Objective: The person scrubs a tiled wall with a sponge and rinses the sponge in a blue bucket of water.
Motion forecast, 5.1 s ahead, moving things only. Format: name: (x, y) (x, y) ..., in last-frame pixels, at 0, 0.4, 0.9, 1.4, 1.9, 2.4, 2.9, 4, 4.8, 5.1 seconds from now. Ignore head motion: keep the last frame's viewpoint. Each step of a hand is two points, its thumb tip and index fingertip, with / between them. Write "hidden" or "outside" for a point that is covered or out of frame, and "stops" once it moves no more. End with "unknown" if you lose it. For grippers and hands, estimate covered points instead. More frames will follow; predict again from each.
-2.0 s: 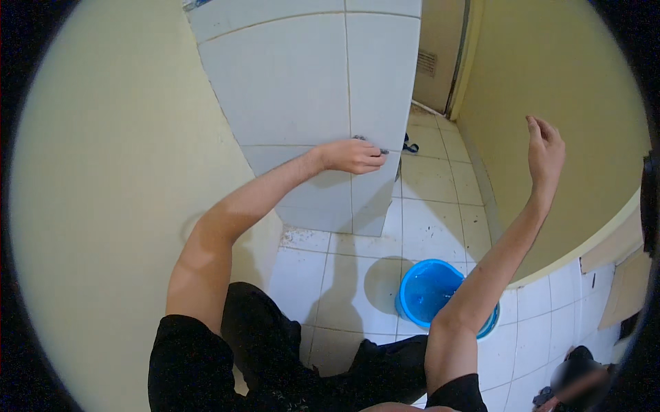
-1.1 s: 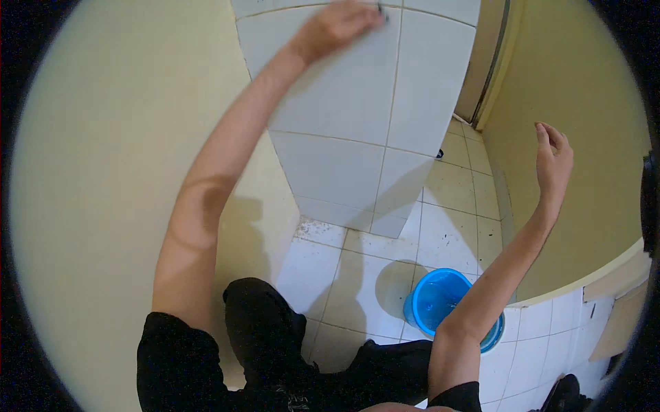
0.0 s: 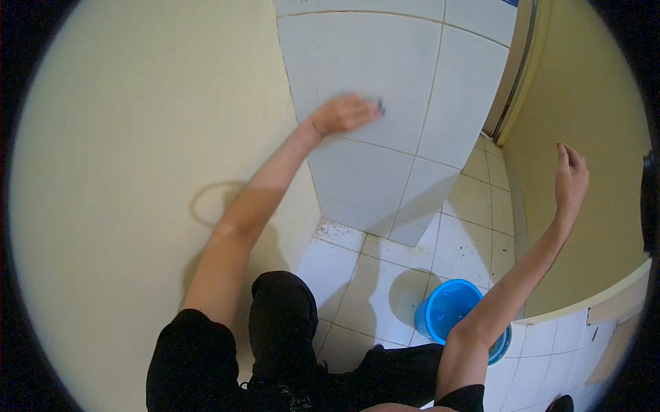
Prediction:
dark scouring sponge: (376, 106) (366, 112) (374, 121) (360, 110) (402, 138) (329, 25) (334, 26) (325, 154) (334, 134) (326, 158)
left hand: (367, 108)/(375, 109) (364, 114)/(364, 114) (366, 123)/(369, 125) (365, 124)/(370, 123) (401, 146)/(407, 146) (337, 24)/(339, 24) (329, 30)/(329, 32) (323, 151)/(321, 150) (330, 134)/(329, 135) (323, 156)/(322, 156)
right hand: (561, 147)/(562, 145) (555, 147)/(557, 146) (555, 147)/(555, 144) (554, 139)/(554, 138) (552, 136)/(555, 137) (558, 144)/(560, 145) (560, 146)/(560, 144) (537, 128)/(539, 127) (531, 130)/(534, 128) (523, 124)/(527, 123)

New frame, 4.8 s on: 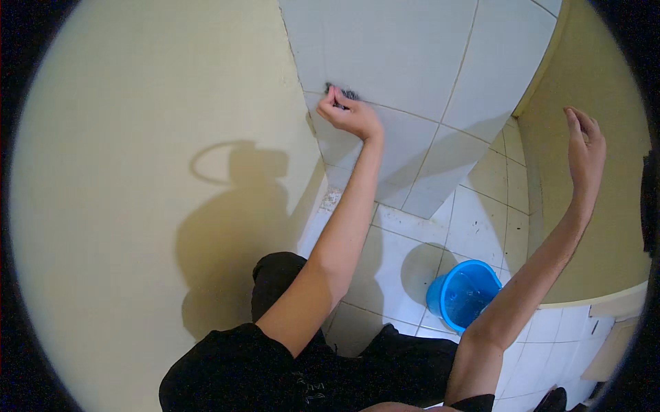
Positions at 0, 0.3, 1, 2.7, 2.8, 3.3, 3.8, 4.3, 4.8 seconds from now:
dark scouring sponge: (342, 95) (334, 122) (354, 165) (380, 151) (406, 128) (408, 116) (409, 122) (397, 111) (384, 110)
left hand: (338, 95)/(338, 96) (330, 120)/(329, 120) (348, 156)/(348, 155) (382, 153)/(379, 150) (397, 131)/(395, 128) (399, 123)/(397, 120) (404, 127)/(404, 126) (397, 118)/(398, 116) (380, 118)/(380, 116)
right hand: (571, 113)/(572, 110) (563, 104)/(565, 103) (566, 108)/(568, 106) (553, 101)/(553, 98) (557, 106)/(557, 103) (551, 101)/(551, 100) (553, 102)/(554, 100) (552, 103)/(554, 100) (556, 97)/(556, 96)

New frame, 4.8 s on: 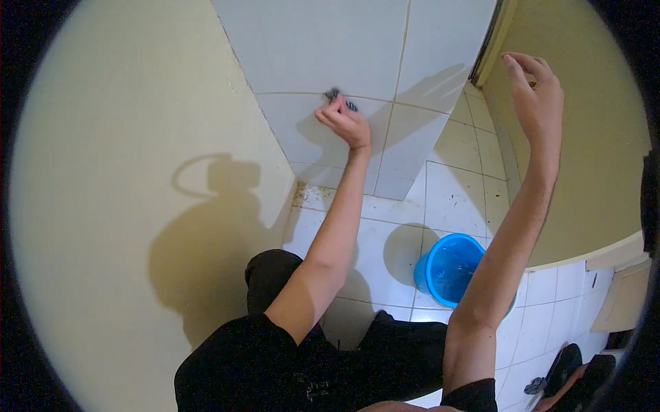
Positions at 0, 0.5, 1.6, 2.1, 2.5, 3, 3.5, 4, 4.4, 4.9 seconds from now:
dark scouring sponge: (340, 100) (365, 121) (408, 156) (414, 150) (358, 172) (393, 207) (393, 221) (444, 218) (457, 270) (451, 286)
left hand: (338, 108)/(337, 107) (366, 120)/(367, 116) (411, 169)/(415, 170) (415, 170)/(421, 170) (358, 191)/(357, 191) (399, 211)/(402, 209) (393, 206)/(389, 201) (406, 210)/(406, 211) (374, 236)/(375, 230) (362, 240)/(368, 234)
right hand: (511, 58)/(511, 57) (529, 43)/(552, 37) (602, 96)/(612, 96) (610, 110)/(614, 103) (604, 98)/(608, 88) (490, 125)/(491, 119) (394, 219)/(413, 211) (443, 232)/(449, 223) (457, 276)/(461, 268) (447, 288)/(453, 275)

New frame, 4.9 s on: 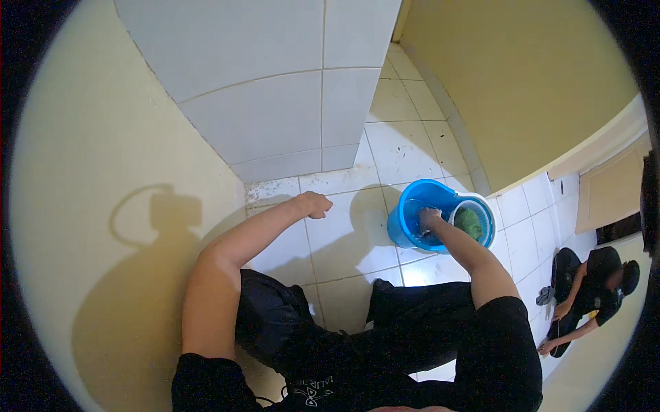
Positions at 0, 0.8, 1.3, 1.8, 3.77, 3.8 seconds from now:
left hand: (322, 218)/(325, 211) (414, 222)/(416, 222) (409, 227)/(409, 222) (423, 236)/(424, 221) (433, 214)/(432, 212) (424, 213)/(423, 210)
right hand: (421, 235)/(422, 221) (422, 226)/(422, 212) (421, 238)/(423, 224) (429, 221)/(436, 217) (445, 209)/(448, 209) (442, 204)/(445, 204)

